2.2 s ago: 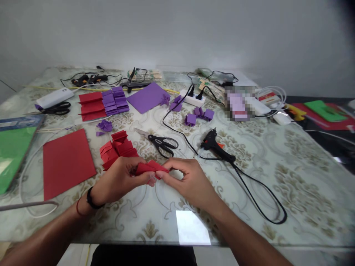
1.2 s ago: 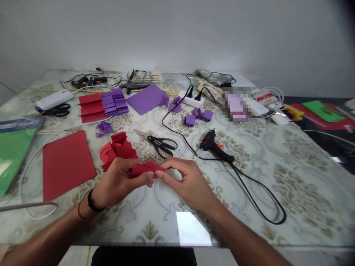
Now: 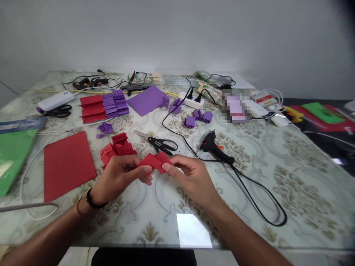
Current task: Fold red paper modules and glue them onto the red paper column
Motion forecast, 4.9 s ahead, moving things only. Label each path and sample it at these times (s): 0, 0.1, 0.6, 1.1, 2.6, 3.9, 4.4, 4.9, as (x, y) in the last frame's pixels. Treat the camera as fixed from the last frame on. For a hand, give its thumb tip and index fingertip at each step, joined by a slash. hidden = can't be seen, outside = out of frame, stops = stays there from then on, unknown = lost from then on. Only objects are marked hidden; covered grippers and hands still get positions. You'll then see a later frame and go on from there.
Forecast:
folded red paper module: (155, 162) (155, 162) (156, 158) (157, 164) (145, 153) (156, 164) (158, 160) (162, 165)
left hand: (153, 167)/(149, 179) (153, 166)/(147, 178) (148, 162)/(141, 169) (152, 170)/(147, 169) (146, 161)/(143, 170) unknown
right hand: (162, 164)/(162, 172) (162, 163)/(162, 171) (167, 160)/(166, 167) (156, 168)/(157, 172) (171, 160)/(170, 165) (162, 173)/(168, 174) (160, 171)/(163, 173) (155, 175)/(161, 181)

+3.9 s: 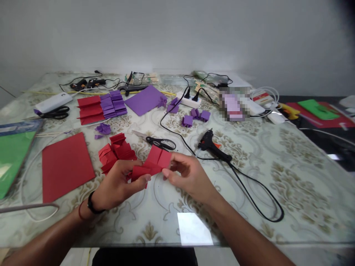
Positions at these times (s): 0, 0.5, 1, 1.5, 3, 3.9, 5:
right hand: (159, 173)/(166, 173) (158, 171)/(161, 173) (153, 175)/(159, 180) (160, 172)/(162, 176) (151, 176)/(153, 179) (158, 171)/(162, 174) (161, 160)/(162, 154)

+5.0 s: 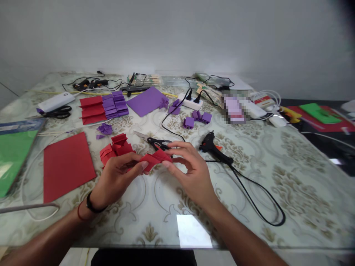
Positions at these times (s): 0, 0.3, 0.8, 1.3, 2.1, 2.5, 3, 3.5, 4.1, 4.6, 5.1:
folded red paper module: (155, 160) (150, 163) (151, 173) (149, 182) (150, 176) (155, 165) (155, 163) (155, 166) (158, 174) (158, 167) (154, 162)
left hand: (148, 162)/(150, 167) (150, 165)/(150, 154) (154, 172)/(153, 179) (156, 177)/(153, 186) (149, 166)/(136, 184) (150, 170)/(152, 168) (145, 165)/(145, 164) (143, 168)/(146, 165) (149, 174)/(148, 176) (150, 172)/(149, 169) (148, 168)/(141, 168)
right hand: (163, 161)/(164, 155) (160, 164)/(161, 167) (157, 172)/(159, 178) (157, 174)/(158, 180) (155, 172)/(157, 175) (163, 163)/(161, 155) (163, 165)/(156, 157) (163, 174)/(158, 169) (157, 185)/(150, 178) (163, 177)/(159, 171) (162, 170)/(162, 168)

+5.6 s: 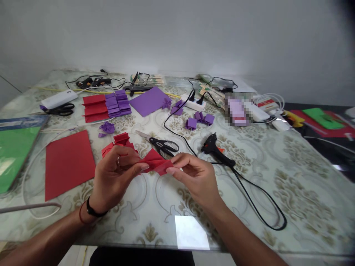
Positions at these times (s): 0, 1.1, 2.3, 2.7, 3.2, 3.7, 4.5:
folded red paper module: (155, 163) (156, 158) (152, 173) (153, 178) (149, 172) (152, 170) (163, 160)
left hand: (147, 165)/(137, 160) (144, 164)/(134, 159) (150, 172)/(152, 169) (153, 178)/(157, 174) (152, 174)/(154, 172) unknown
right hand: (165, 167)/(172, 171) (171, 163)/(173, 162) (164, 173)/(163, 172) (165, 177)/(164, 179) (167, 174)/(168, 177) (158, 175)/(160, 174) (169, 159)/(167, 174)

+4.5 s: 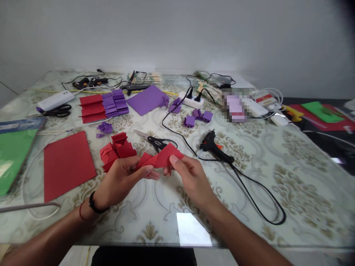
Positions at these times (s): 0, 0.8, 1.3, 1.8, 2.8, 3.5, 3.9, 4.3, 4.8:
folded red paper module: (161, 159) (159, 164) (151, 169) (150, 173) (147, 174) (157, 162) (157, 164) (160, 158) (159, 155)
left hand: (154, 166)/(156, 173) (152, 164)/(154, 178) (153, 166)/(151, 177) (151, 168)/(142, 184) (152, 176)/(160, 161) (149, 167)/(153, 170) (149, 168)/(154, 171) (143, 162)/(148, 166) (145, 164)/(151, 168)
right hand: (167, 157)/(164, 172) (155, 167)/(158, 174) (155, 167)/(160, 179) (156, 170)/(157, 176) (158, 171)/(160, 178) (161, 166)/(159, 167) (161, 166)/(160, 171) (168, 161)/(166, 166) (167, 163)/(165, 166)

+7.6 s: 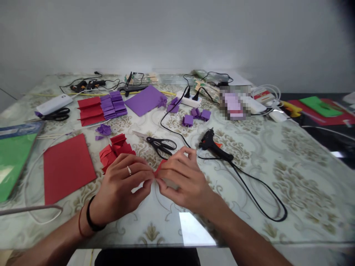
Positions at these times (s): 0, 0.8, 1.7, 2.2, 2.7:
folded red paper module: (156, 171) (155, 175) (150, 167) (152, 165) (154, 170)
left hand: (152, 175)/(157, 180) (151, 174)/(155, 173) (144, 164)/(152, 162) (144, 163)/(149, 162) (149, 168)/(148, 156)
right hand: (157, 173)/(159, 180) (164, 170)/(165, 179) (162, 167)/(160, 162) (162, 173)/(156, 169) (154, 171)/(159, 165)

